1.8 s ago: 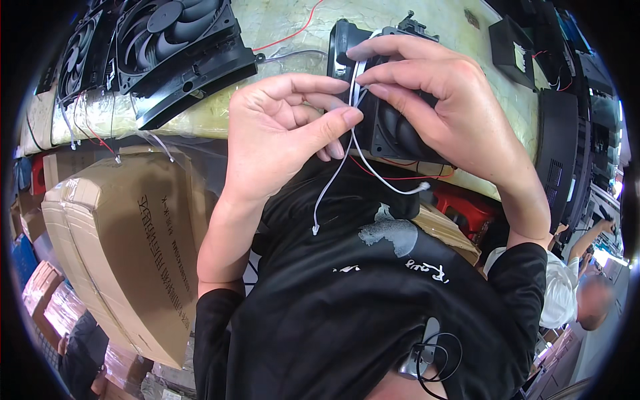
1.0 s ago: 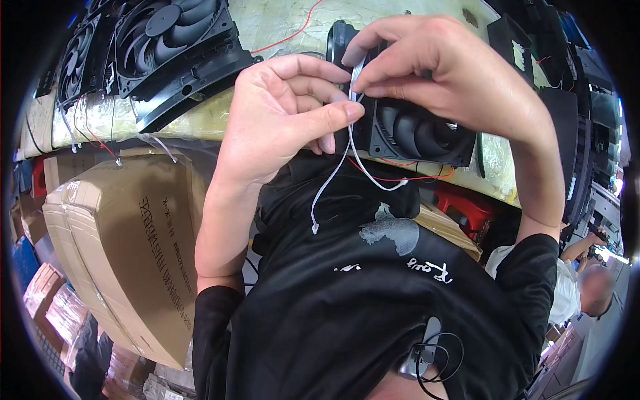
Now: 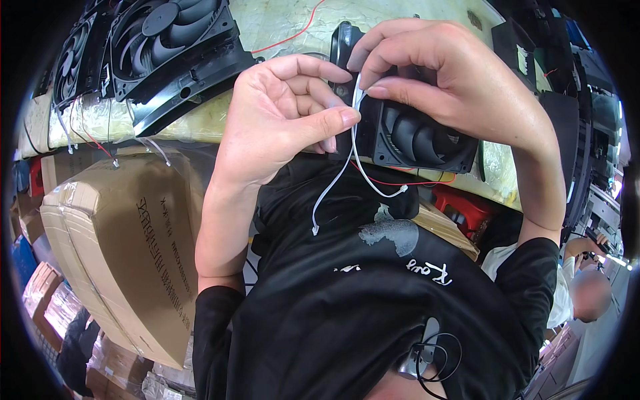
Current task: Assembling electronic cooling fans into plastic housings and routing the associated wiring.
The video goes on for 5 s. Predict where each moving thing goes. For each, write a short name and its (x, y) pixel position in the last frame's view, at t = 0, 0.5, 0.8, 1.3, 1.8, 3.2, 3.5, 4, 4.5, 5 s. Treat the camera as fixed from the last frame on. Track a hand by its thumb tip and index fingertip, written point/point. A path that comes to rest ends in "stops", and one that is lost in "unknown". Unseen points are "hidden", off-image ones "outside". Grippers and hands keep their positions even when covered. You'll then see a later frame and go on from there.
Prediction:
green-handled cutting pliers: (481, 160) (481, 160) (481, 160) (481, 160) hidden (487, 123) (441, 139) (398, 130) (490, 123) (489, 116)
large black plastic housing: hidden hidden hidden hidden hidden hidden hidden hidden (577, 55) (553, 43)
white zip tie: (361, 94) (360, 97) (362, 98) (371, 117) (349, 92) (324, 97) (323, 93) (334, 98) hidden hidden
left hand: (356, 112)/(344, 79) (356, 111)/(346, 74) (363, 108)/(354, 73) (364, 124)/(366, 116) (344, 105)/(347, 94) (335, 107)/(335, 91) (327, 100)/(328, 88) (341, 99)/(338, 90) (205, 148)/(207, 146) (220, 158)/(217, 148)
right hand: (380, 90)/(373, 83) (380, 92)/(381, 80) (381, 99)/(388, 86) (389, 122)/(398, 111) (390, 121)/(389, 97) (486, 142)/(501, 123) (482, 161)/(482, 113) (455, 154)/(418, 102) (483, 138)/(503, 122) (550, 43)/(558, 48)

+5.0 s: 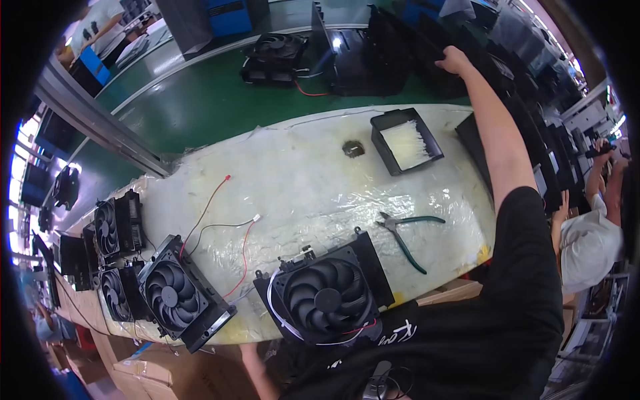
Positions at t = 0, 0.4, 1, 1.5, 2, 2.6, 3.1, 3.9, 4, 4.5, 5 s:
black fan and heatsink assembly: (325, 295) (325, 295) (325, 295) (362, 319) (451, 306) (366, 296) (368, 294) (356, 278) (362, 274) stops
large black plastic housing: (435, 55) (470, 38) (320, 299) (209, 269) (320, 300) (265, 253) (264, 241) (266, 243) (274, 241) (283, 258) (286, 262)
left hand: (253, 336)/(248, 329) outside/(256, 387) (107, 294)/(141, 221) (86, 296)/(101, 234) (255, 268)/(254, 243) (271, 301)/(253, 271) (266, 304)/(258, 275) (268, 298)/(258, 266) (269, 294)/(256, 261) (243, 290)/(259, 280) (261, 283)/(263, 262)
right hand: (433, 58)/(442, 53) (475, 23)/(481, 28) (391, 341)/(397, 323) (400, 320)/(391, 303) (509, 322)/(480, 277) (424, 307)/(387, 275) (420, 294)/(384, 272) (392, 296)/(371, 257) (392, 295)/(371, 256) (394, 289)/(379, 251) (390, 293)/(378, 257)

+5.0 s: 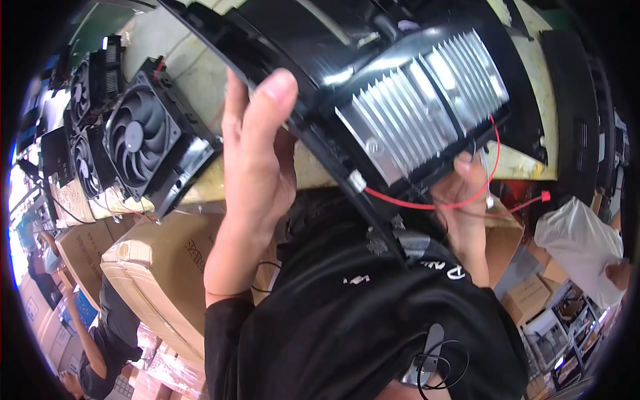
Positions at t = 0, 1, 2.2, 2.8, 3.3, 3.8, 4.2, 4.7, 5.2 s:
black fan and heatsink assembly: (420, 110) (412, 92) hidden hidden hidden hidden hidden hidden hidden
large black plastic housing: (320, 45) (379, 65) hidden hidden hidden hidden hidden hidden hidden
black fan and heatsink assembly: hidden hidden hidden hidden hidden hidden hidden (416, 105) (358, 71)
left hand: (267, 80)/(277, 61) (297, 142)/(326, 103) unknown
right hand: (459, 150)/(440, 101) (490, 42)/(446, 36) unknown

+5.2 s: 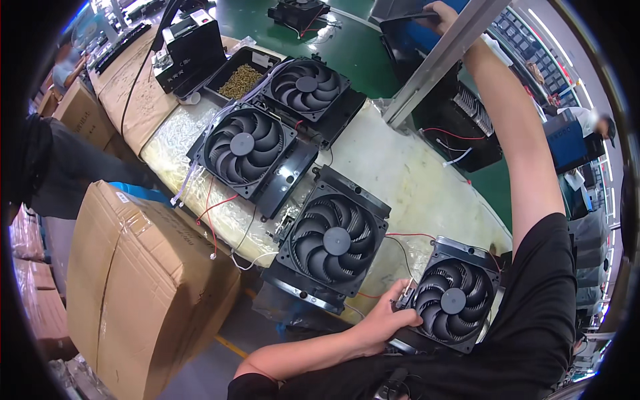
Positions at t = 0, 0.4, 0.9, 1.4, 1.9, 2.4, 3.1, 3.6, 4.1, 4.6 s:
black fan and heatsink assembly: (452, 298) (449, 297) (481, 334) (491, 391) (446, 369) (452, 327) stops
black plastic cover panel: (408, 35) (392, 72) (420, 88) (463, 120) (522, 180) (522, 180) (522, 180) (522, 180) hidden hidden
white zip tie: hidden hidden hidden hidden hidden hidden hidden (514, 267) (509, 302) (469, 293)
left hand: (422, 316)/(423, 290) (418, 317)/(420, 289) (440, 353)/(456, 313) outside/(474, 355) (416, 358)/(435, 346) (432, 325)/(439, 297) (429, 323)/(436, 296) (431, 324)/(437, 296) (416, 324)/(426, 311) (414, 327)/(423, 313)
right hand: (434, 6)/(426, 9) (382, 37)/(382, 41) (523, 318)/(527, 229) outside/(531, 374) (470, 368)/(490, 343) (508, 302)/(513, 291) (505, 267)/(506, 264) (514, 268)/(514, 266) (515, 304)/(514, 289) (478, 286)/(475, 283)

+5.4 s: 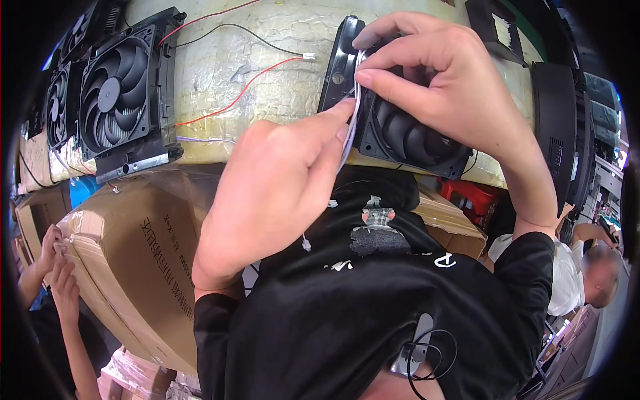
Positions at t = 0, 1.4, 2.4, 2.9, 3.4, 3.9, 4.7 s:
white zip tie: (358, 72) (361, 78) (363, 79) (360, 83) (362, 84) (362, 89) (362, 99)
left hand: (338, 135)/(348, 110) (342, 91)/(339, 73) (357, 94)/(341, 79) (353, 91)/(339, 70) (358, 88)/(342, 66) (352, 102)/(352, 98) (355, 106)/(358, 94)
right hand: (372, 83)/(366, 66) (387, 75)/(372, 66) (385, 75)/(372, 67) (379, 76)/(381, 81) (379, 83)/(382, 73) (388, 132)/(394, 122) (387, 107)/(377, 93)

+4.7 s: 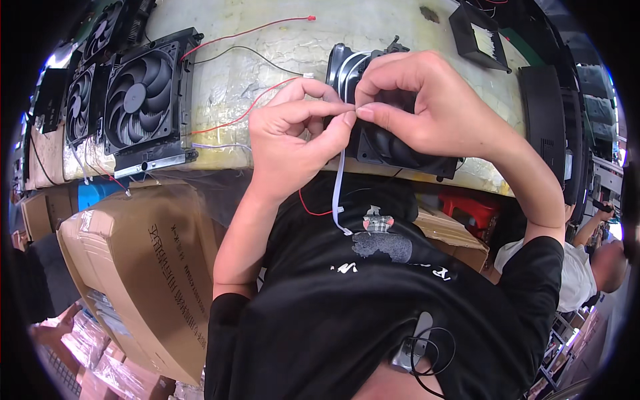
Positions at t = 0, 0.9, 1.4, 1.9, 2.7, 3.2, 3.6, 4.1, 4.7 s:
green-handled cutting pliers: hidden hidden (466, 121) (421, 111) (391, 117) (508, 139) (472, 123) stops
black fan and heatsink assembly: (395, 110) (395, 110) (395, 110) (395, 110) (395, 110) (395, 110) (395, 110) (430, 90) (429, 92)
white zip tie: (355, 110) (329, 103) (311, 97) (312, 106) (337, 102) hidden hidden hidden hidden
left hand: (349, 117)/(351, 107) (326, 108)/(335, 98) (322, 108)/(324, 94) (325, 114)/(321, 104) (337, 103)/(330, 97) (227, 175)/(225, 175) (234, 166)/(231, 172) outside outside
right hand: (376, 116)/(367, 105) (401, 103)/(400, 99) (474, 142)/(470, 101) (491, 141)/(452, 82) (453, 129)/(412, 92) (501, 148)/(510, 135) (386, 162)/(392, 90) (442, 135)/(451, 79) (409, 139)/(404, 113)

